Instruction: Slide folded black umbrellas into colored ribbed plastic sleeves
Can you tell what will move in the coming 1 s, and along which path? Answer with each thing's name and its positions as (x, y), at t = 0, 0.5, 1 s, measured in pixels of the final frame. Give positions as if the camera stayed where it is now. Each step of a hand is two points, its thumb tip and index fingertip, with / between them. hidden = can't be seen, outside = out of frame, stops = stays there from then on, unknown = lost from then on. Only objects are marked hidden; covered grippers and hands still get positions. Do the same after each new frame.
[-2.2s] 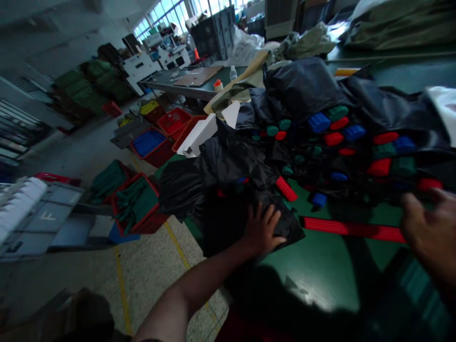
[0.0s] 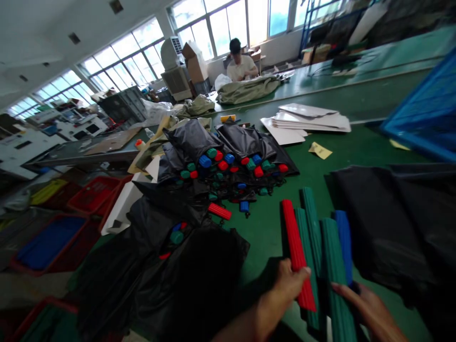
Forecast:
red ribbed plastic sleeve: hidden (300, 234) (314, 151)
bunch of green and blue ribbed sleeves: (332, 268) (333, 224) (346, 153)
right hand: (334, 279)/(331, 281) (334, 265)/(330, 257) (332, 172)/(330, 174)

